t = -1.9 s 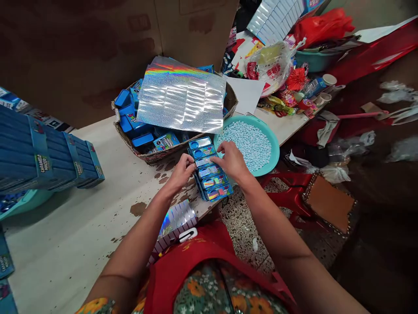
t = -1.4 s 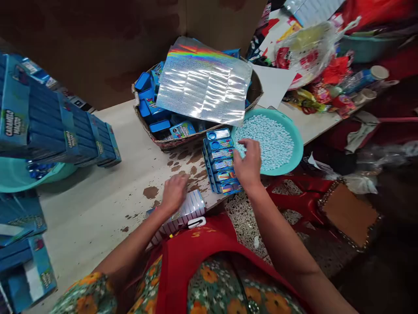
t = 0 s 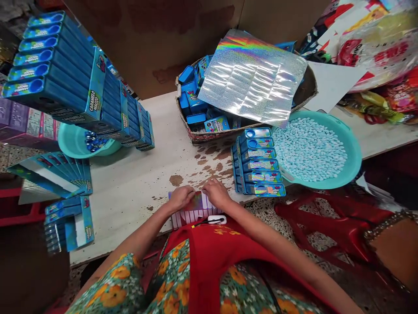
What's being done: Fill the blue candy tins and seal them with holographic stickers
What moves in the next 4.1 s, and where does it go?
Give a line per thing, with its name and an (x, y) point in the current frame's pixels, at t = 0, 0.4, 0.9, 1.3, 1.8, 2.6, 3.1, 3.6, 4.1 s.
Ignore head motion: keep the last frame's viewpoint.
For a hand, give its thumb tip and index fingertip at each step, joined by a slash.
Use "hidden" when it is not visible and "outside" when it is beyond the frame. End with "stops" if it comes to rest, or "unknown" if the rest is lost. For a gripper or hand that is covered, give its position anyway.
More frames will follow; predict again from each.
narrow holographic sticker sheet: (193, 209) (191, 211) (208, 202) (208, 202) (208, 202) (199, 209) (193, 209) (192, 210) (193, 205)
small holographic sticker: hidden hidden (207, 188) (252, 152) (257, 140) (260, 142) stops
left hand: (195, 193)/(195, 197) (192, 191)/(191, 196) (202, 184)/(206, 181) (244, 152)/(247, 150) (246, 145)/(246, 142) (193, 202)/(189, 204) (191, 197)/(189, 197) (188, 193)/(186, 199) (192, 182)/(194, 181)
right hand: (205, 190)/(205, 191) (202, 196)/(195, 191) (213, 192)/(214, 194) (264, 149)/(264, 151) (269, 137)/(272, 134) (236, 167)/(235, 162) (197, 199)/(196, 195) (196, 199)/(192, 194) (201, 190)/(202, 191)

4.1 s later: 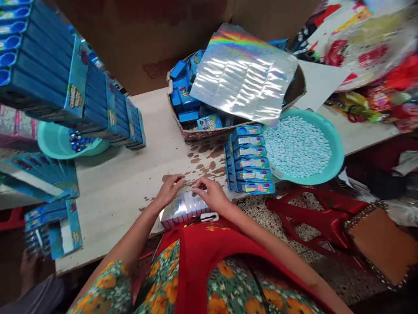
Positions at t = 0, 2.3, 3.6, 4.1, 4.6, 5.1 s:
pack of blue candy tins: (251, 159) hidden (117, 200) stops
narrow holographic sticker sheet: (185, 208) (185, 208) (184, 205) (185, 205) (187, 205) (200, 201)
right hand: (194, 190)/(195, 191) (195, 185)/(196, 177) (187, 202)/(178, 189) (187, 203)/(179, 190) (185, 197)/(183, 196) (221, 184)/(221, 184)

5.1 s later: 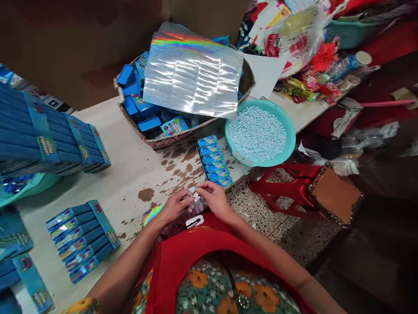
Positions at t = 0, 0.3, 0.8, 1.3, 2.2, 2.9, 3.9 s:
small holographic sticker: (193, 190) (216, 189) (219, 183) (223, 184) (223, 184) (223, 184) hidden
left hand: (195, 198)/(194, 202) (215, 191)/(213, 190) (213, 185)/(212, 183) (159, 206)/(151, 209) (156, 214)/(157, 215) (154, 204)/(154, 209) (217, 186)/(214, 192)
right hand: (196, 190)/(196, 190) (223, 185)/(223, 185) (229, 180)/(234, 179) (209, 193)/(208, 191) (165, 207)/(166, 208) (163, 212)/(163, 212) (222, 181)/(224, 183)

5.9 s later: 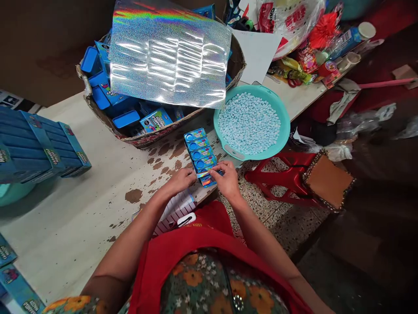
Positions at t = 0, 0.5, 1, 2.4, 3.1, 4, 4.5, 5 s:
narrow holographic sticker sheet: (172, 214) (172, 214) (172, 214) (166, 217) stops
small holographic sticker: hidden hidden hidden hidden (160, 210) (201, 163) stops
left hand: (197, 176)/(194, 182) (196, 178)/(195, 183) (167, 185)/(163, 189) (148, 211)/(148, 214) (158, 207)/(161, 202) (194, 165)/(195, 161) (187, 171)/(187, 167) (145, 213)/(145, 209)
right hand: (211, 170)/(212, 171) (211, 169)/(218, 164) (218, 167)/(220, 163) (156, 215)/(151, 210) (168, 211)/(167, 211) (210, 160)/(212, 157) (205, 163)/(207, 158) (197, 171)/(197, 159)

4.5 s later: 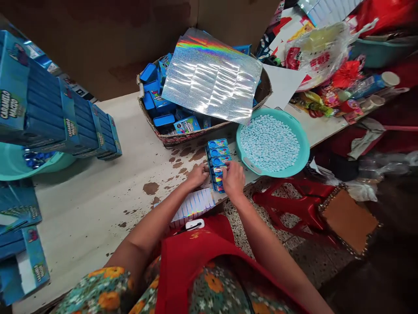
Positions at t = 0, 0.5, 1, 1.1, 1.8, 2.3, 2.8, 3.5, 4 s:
narrow holographic sticker sheet: (189, 208) (183, 211) (181, 209) (181, 209) (186, 210) (186, 210) (186, 210) (183, 210) (183, 208)
small holographic sticker: hidden hidden hidden hidden (189, 188) (219, 158) stops
left hand: (205, 174)/(205, 170) (162, 203)/(160, 200) (158, 205)/(156, 210) (158, 203)/(157, 208) (189, 186)/(188, 192) (213, 159)/(212, 158) (200, 169)/(198, 170) (157, 209)/(153, 210) (156, 204)/(152, 209)
right hand: (225, 168)/(226, 164) (217, 173)/(220, 162) (165, 209)/(160, 204) (166, 209)/(159, 205) (192, 182)/(193, 184) (225, 158)/(226, 157) (229, 159)/(228, 157) (161, 208)/(156, 203) (164, 216)/(154, 210)

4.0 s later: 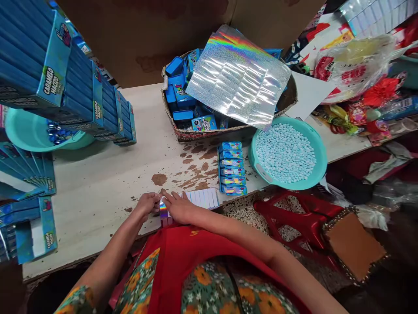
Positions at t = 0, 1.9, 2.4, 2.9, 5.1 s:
narrow holographic sticker sheet: (189, 203) (208, 198) (208, 198) (194, 202) hidden
large holographic sticker sheet: (238, 78) (238, 78) (238, 78) (238, 78) (252, 72)
left hand: (165, 195)/(160, 199) (221, 156)/(220, 155) (228, 162)/(223, 169) (175, 194)/(168, 197) (218, 98)/(215, 101)
right hand: (171, 208)/(162, 200) (239, 154)/(244, 150) (236, 159)/(240, 156) (221, 193)/(218, 186) (258, 200)/(251, 195)

